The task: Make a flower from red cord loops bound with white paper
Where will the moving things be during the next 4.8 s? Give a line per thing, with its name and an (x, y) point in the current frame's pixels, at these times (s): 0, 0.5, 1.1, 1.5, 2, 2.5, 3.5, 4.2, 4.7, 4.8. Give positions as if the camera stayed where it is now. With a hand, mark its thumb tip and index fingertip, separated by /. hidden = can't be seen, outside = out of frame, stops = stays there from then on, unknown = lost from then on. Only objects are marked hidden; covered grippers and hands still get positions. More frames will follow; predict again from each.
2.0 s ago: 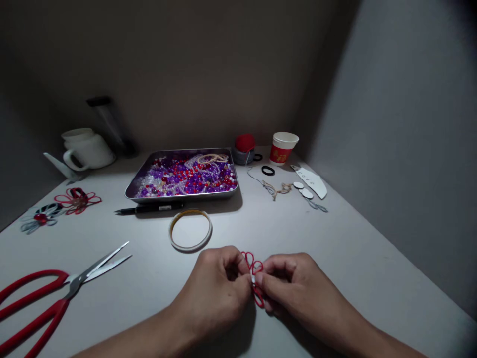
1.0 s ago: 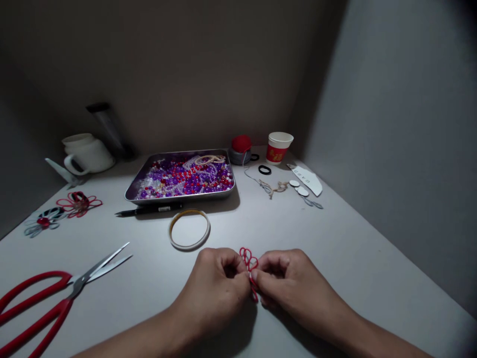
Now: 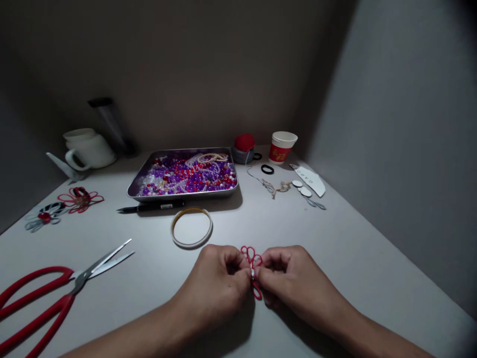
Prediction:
left hand: (250, 272)/(251, 286) (251, 276)/(252, 286) (251, 276)/(246, 278) (254, 273)/(250, 272) (249, 273)/(247, 271) (247, 276)/(248, 272) (255, 274)/(249, 273) (249, 273)/(249, 275) (258, 272)/(252, 255) (261, 275)/(260, 280)
right hand: (262, 278)/(260, 285) (251, 271)/(255, 285) (255, 274)/(258, 290) (255, 273)/(258, 291) (254, 273)/(255, 290) (254, 273)/(255, 289) (262, 278)/(261, 287) stops

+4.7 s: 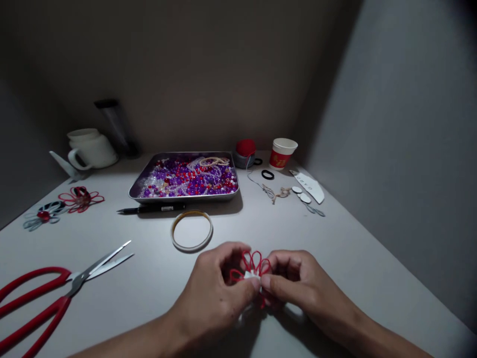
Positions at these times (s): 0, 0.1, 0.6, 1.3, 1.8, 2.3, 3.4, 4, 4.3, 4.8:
left hand: (258, 277)/(252, 259) (261, 281)/(260, 285) (257, 290)/(261, 299) (261, 275)/(256, 270) (252, 285)/(259, 294) (248, 278)/(251, 296) (247, 280)/(251, 298) (245, 282)/(247, 296) (247, 280)/(248, 295) (247, 282)/(252, 299)
right hand: (259, 282)/(265, 289) (261, 283)/(264, 289) (259, 288)/(263, 299) (262, 277)/(263, 290) (266, 280)/(264, 288) (261, 284)/(256, 294) (259, 282)/(253, 292) (257, 282)/(253, 291) (258, 278)/(255, 289) (256, 279)/(250, 290)

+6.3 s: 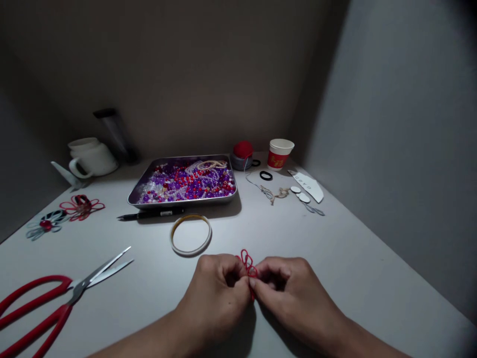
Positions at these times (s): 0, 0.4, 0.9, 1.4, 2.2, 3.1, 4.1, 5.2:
left hand: (244, 281)/(246, 295) (243, 280)/(246, 293) (244, 280)/(248, 295) (244, 278)/(247, 291) (252, 273)/(254, 284) (251, 276)/(246, 280) (260, 277)/(249, 278) (254, 281)/(257, 299)
right hand: (254, 281)/(249, 290) (254, 280)/(251, 289) (253, 279)/(250, 290) (254, 279)/(252, 290) (255, 267)/(260, 279) (248, 274)/(257, 285) (258, 274)/(264, 278) (264, 286)/(263, 293)

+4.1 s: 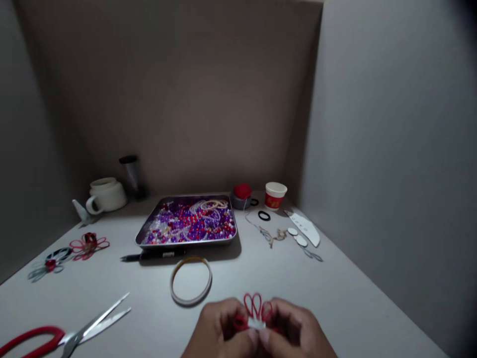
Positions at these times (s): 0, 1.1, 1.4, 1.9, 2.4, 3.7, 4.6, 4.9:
red cord loop flower with white paper center: (256, 322) (259, 335) (259, 335) (259, 336) (261, 339) (259, 339) stops
left hand: (261, 332)/(251, 333) (255, 339)/outside (258, 340)/outside (256, 342)/outside (257, 344)/outside (255, 343)/outside (250, 338)/outside (249, 336)/(254, 357)
right hand: (259, 329)/(265, 334) (267, 345)/(266, 354) (266, 345)/(264, 355) (266, 347)/(264, 356) (266, 346)/outside (262, 343)/outside (261, 340)/(261, 357) (259, 340)/(260, 357)

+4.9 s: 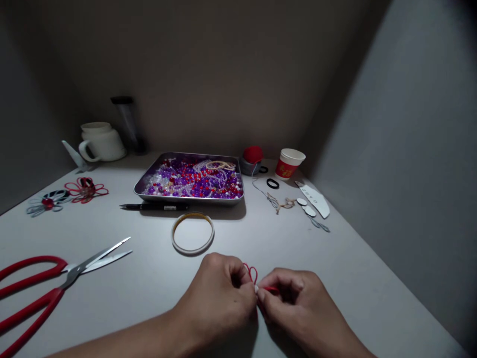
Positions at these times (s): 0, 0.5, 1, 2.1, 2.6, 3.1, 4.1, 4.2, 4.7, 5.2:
left hand: (249, 287)/(252, 304) (249, 286)/(252, 302) (253, 290)/(256, 309) (251, 290)/(255, 308) (252, 288)/(255, 305) (248, 287)/(253, 301) (250, 287)/(254, 301) (250, 286)/(254, 300) (249, 283)/(252, 294) (259, 283)/(259, 298)
right hand: (259, 291)/(258, 304) (259, 291)/(257, 305) (262, 295)/(258, 308) (261, 294)/(260, 302) (257, 291)/(259, 306) (256, 292)/(256, 305) (257, 291)/(256, 304) (256, 290)/(256, 303) (256, 286)/(258, 297) (262, 280)/(265, 288)

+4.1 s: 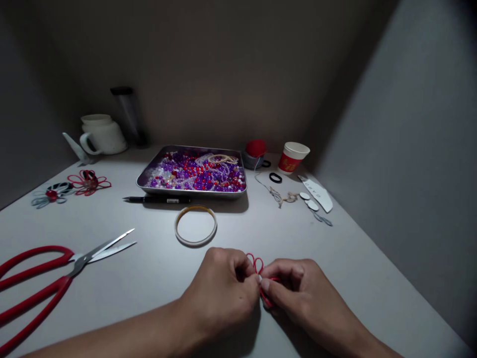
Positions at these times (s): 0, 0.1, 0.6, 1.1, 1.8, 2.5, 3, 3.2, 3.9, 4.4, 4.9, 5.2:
red cord loop flower with white paper center: (260, 278) (260, 278) (260, 276) (262, 270) (266, 281) (265, 280) (271, 261) (266, 270) (268, 279) (261, 267) (262, 277) (262, 278)
left hand: (252, 278)/(256, 291) (252, 277)/(256, 290) (252, 274)/(255, 285) (262, 273)/(261, 288) (262, 286)/(259, 295) (254, 290)/(256, 288) (257, 268)/(255, 265) (262, 271)/(257, 258) (260, 280)/(263, 292) (258, 269)/(259, 285) (261, 282)/(260, 293) (261, 283)/(260, 292)
right hand: (259, 281)/(258, 294) (259, 281)/(258, 293) (259, 276)/(261, 287) (265, 271)/(268, 279) (264, 286)/(271, 291) (266, 287)/(270, 287) (270, 260)/(276, 265) (265, 270)/(269, 275) (267, 279)/(262, 246) (263, 270)/(264, 270) (264, 275)/(260, 288) (265, 276)/(262, 289)

